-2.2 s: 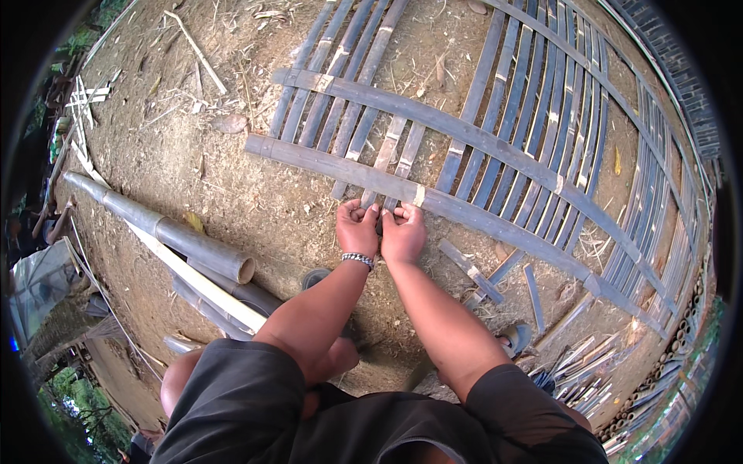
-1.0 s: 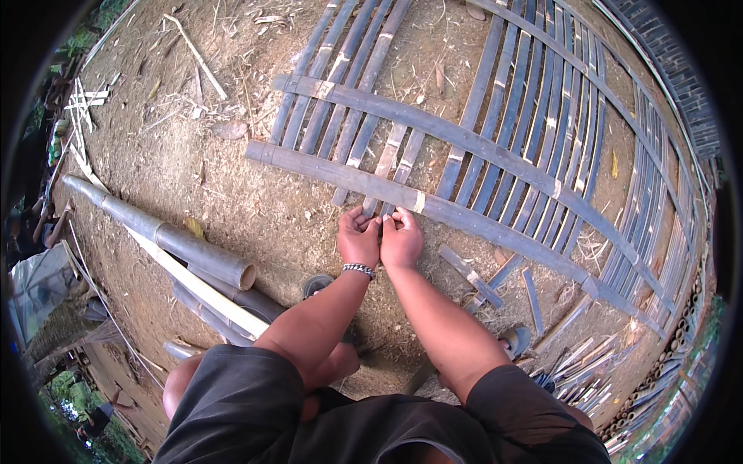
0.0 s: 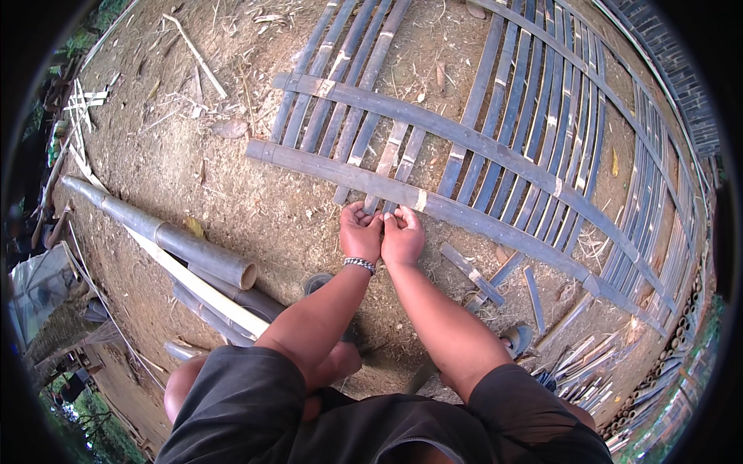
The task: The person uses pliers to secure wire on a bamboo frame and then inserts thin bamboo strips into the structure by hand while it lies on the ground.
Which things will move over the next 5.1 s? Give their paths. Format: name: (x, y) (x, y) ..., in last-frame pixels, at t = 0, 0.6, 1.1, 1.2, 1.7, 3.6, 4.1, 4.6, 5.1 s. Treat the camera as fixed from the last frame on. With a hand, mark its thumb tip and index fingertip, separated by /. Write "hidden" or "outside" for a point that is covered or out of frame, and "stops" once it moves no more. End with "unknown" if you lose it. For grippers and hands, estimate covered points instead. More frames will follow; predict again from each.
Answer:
left hand: (381, 215)/(362, 204) (384, 239)/(359, 216) (382, 235)/(360, 215) (385, 233)/(363, 214) (387, 234)/(380, 224) (389, 228)/(379, 218) stops
right hand: (388, 215)/(401, 207) (389, 234)/(398, 221) (428, 148)/(437, 128) (434, 124)/(446, 103) (421, 130)/(426, 111) stops

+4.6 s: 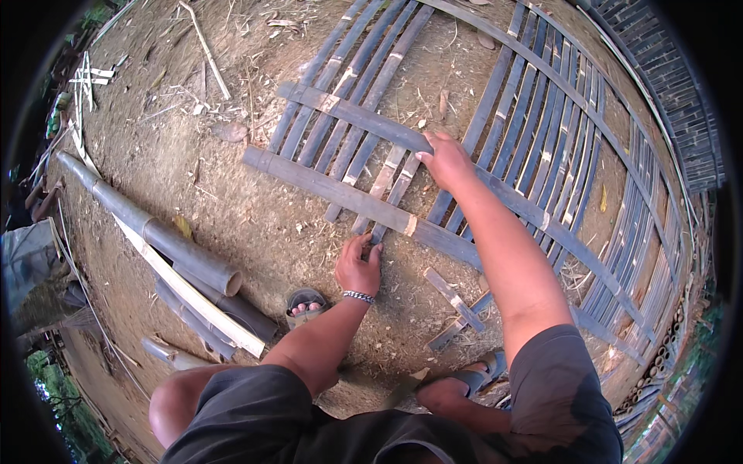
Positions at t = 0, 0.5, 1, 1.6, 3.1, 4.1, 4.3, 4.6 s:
left hand: (377, 248)/(368, 239) (378, 248)/(369, 239) (378, 249)/(368, 239) (379, 247)/(366, 237) (377, 246)/(367, 238) (410, 286)/(408, 273) (435, 316)/(434, 302) (438, 350)/(429, 340)
right hand: (420, 156)/(427, 132) (420, 156)/(427, 133) (421, 155)/(427, 132) (428, 158)/(435, 136) (422, 154)/(426, 136) (487, 318)/(483, 298) (482, 321)/(479, 301) (474, 321)/(469, 306)

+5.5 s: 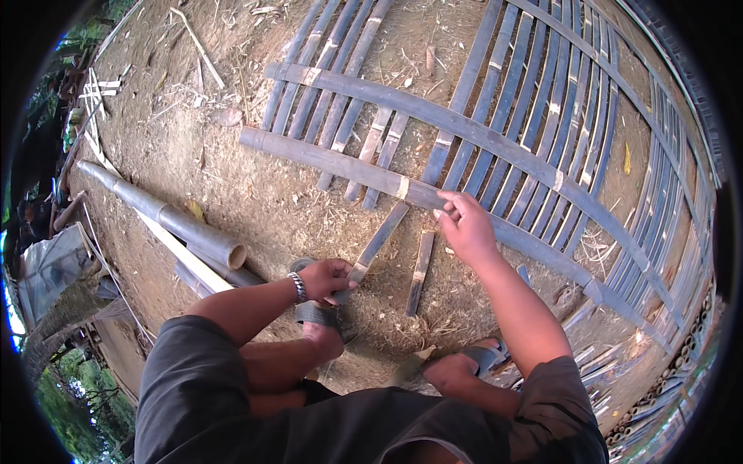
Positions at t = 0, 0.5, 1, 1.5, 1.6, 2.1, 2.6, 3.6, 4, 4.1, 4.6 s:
short blue-grey bamboo strip: (371, 249) (385, 236) (406, 188) (411, 187) (412, 184) (415, 176) stops
left hand: (355, 284)/(354, 281) (373, 262)/(376, 260) (389, 238)/(379, 219) (395, 235)/(384, 220) (400, 225)/(389, 211) (402, 217)/(391, 207) (403, 222)/(392, 213) (402, 218)/(389, 208) stops
right hand: (441, 216)/(441, 196) (444, 220)/(448, 197) (432, 208)/(441, 173) (442, 196)/(454, 168) (444, 197)/(456, 169) (447, 148)/(459, 122) (439, 140)/(446, 107) (440, 134)/(438, 102) stops

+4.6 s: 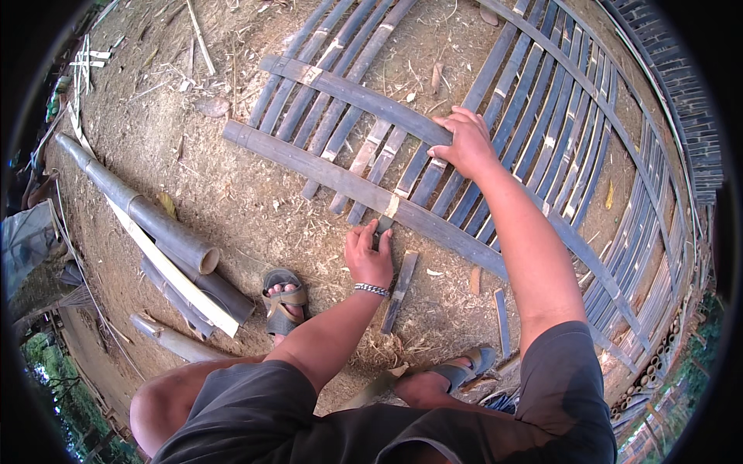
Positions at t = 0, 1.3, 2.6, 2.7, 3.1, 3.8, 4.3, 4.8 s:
left hand: (385, 233)/(374, 221) (387, 233)/(375, 221) (381, 292)/(380, 278) (384, 316)/(387, 309) (377, 346)/(374, 340) (393, 322)/(400, 320) (399, 239)/(398, 231) (402, 275)/(403, 270)
right hand: (433, 153)/(436, 119) (432, 153)/(437, 120) (527, 277)/(540, 244) (535, 325)/(544, 301) (495, 367)/(498, 368) (495, 358)/(494, 359) stops

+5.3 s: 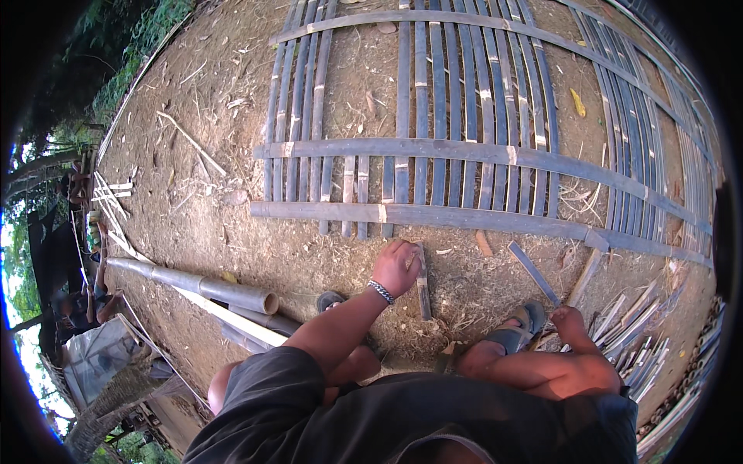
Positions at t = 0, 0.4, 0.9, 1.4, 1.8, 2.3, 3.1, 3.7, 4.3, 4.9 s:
left hand: (417, 256)/(415, 252) (418, 259)/(417, 254) (417, 259)/(418, 253) (401, 239)/(385, 211) (400, 240)/(382, 212) (398, 241)/(383, 211) (398, 242)/(382, 212) (392, 239)/(378, 210) (389, 238)/(374, 207) (387, 234)/(370, 204)
right hand: (551, 317)/(553, 318) (551, 317)/(553, 321) (551, 317)/(553, 321) (549, 320)/(551, 322) (550, 319)/(552, 321) (549, 319)/(552, 321) (548, 318)/(550, 321) (559, 323)/(560, 326) (570, 300)/(580, 296) (527, 337)/(538, 325)

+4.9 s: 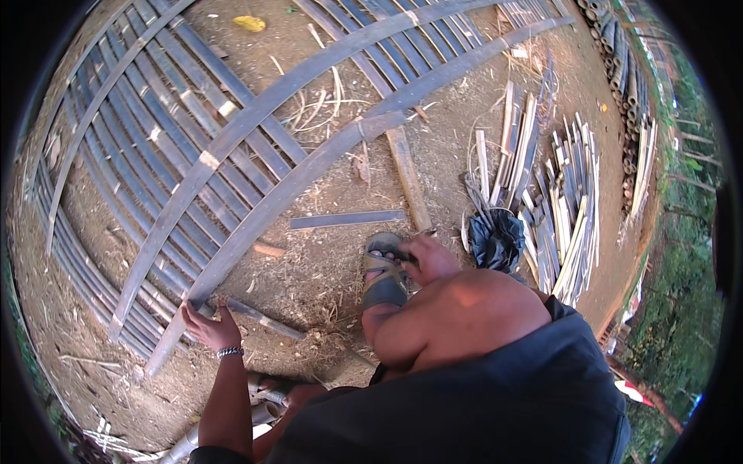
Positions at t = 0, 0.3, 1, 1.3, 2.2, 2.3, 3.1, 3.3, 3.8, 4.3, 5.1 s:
black plastic bag: (496, 239) (496, 239) (503, 235) (514, 236) (480, 240) (480, 240) (480, 243) (482, 243) (480, 243) stops
dark metal pliers: (474, 195) (474, 195) (474, 195) (461, 190) (450, 181) stops
left hand: (219, 302)/(185, 301) (217, 304)/(182, 301) (212, 302)/(176, 298) (213, 299)/(174, 292) (213, 299)/(174, 290) stops
right hand: (408, 263)/(407, 245) (507, 257)/(515, 250) (491, 242)/(510, 238) (459, 239)/(467, 233) (467, 240)/(473, 234) (467, 240)/(473, 234) (477, 236)/(477, 233) (466, 239)/(469, 236) (469, 239)/(468, 238) (464, 236)/(466, 240) (470, 237)/(472, 234)

